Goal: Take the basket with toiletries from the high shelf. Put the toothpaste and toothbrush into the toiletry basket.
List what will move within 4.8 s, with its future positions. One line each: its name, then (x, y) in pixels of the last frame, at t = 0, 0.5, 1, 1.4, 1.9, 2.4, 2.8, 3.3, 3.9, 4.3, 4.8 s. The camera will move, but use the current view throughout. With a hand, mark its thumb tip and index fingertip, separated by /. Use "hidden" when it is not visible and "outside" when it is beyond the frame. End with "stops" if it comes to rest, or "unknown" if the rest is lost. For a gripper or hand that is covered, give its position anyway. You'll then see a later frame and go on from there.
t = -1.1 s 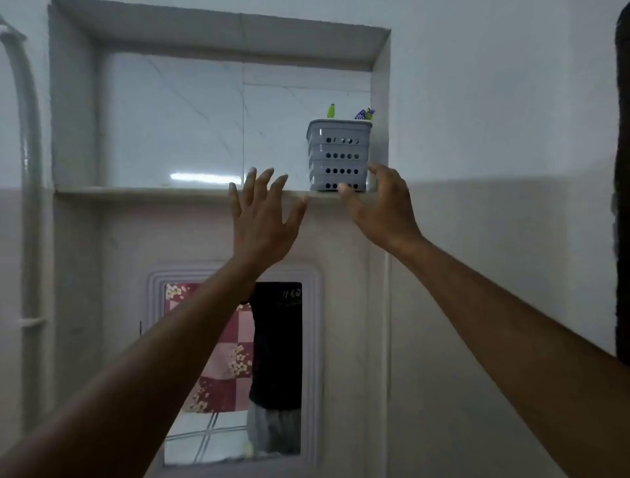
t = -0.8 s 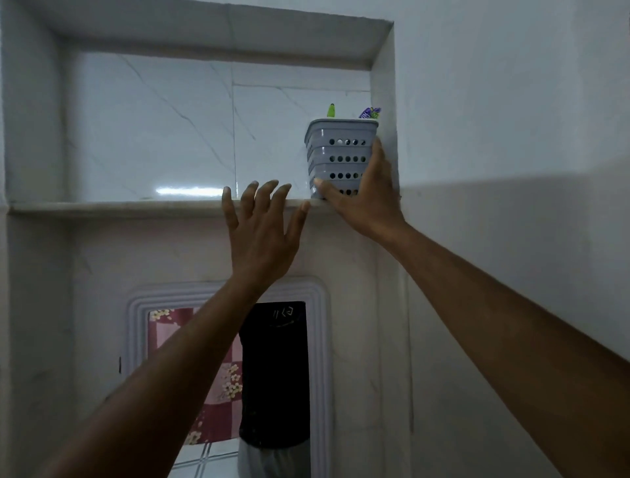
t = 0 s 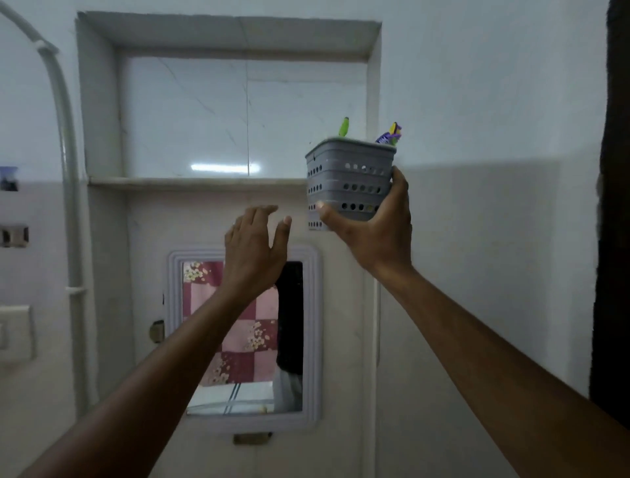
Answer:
grey perforated toiletry basket: (349, 183) (328, 387) outside outside outside outside outside outside outside outside outside
left hand: (285, 221)/(276, 209) (249, 409)/(244, 399) outside outside outside outside outside outside outside outside outside
right hand: (320, 206)/(385, 164) (302, 428)/(354, 371) outside outside outside outside outside outside outside outside outside

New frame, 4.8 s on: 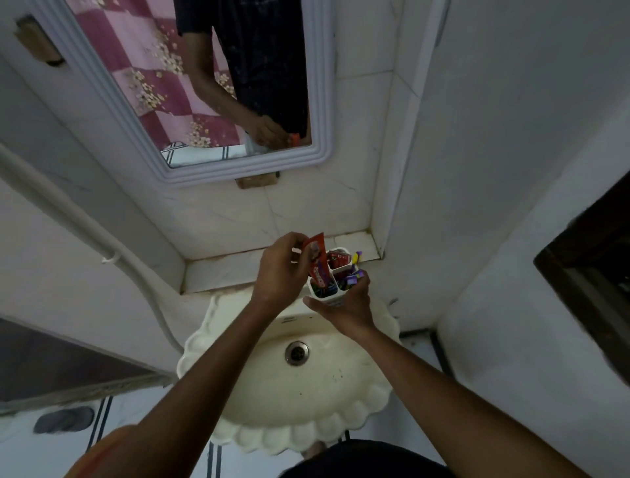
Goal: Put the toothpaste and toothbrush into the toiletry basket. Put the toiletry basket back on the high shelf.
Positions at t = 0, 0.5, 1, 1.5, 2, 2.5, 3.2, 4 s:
grey perforated toiletry basket: (333, 276) (322, 271) (338, 256) (372, 156) hidden hidden hidden hidden
purple and red toothpaste tube with white cap: (340, 259) (329, 253) (338, 226) (387, 80) hidden hidden hidden hidden
red toothpaste tube: (318, 262) (315, 277) (329, 242) (352, 96) hidden hidden hidden hidden
left hand: (314, 244)/(310, 246) (289, 244)/(288, 246) (294, 239)/(284, 233) (284, 155)/(260, 137) unknown
right hand: (303, 300)/(354, 270) (293, 289)/(346, 262) (315, 261)/(359, 234) (336, 139)/(407, 105) unknown

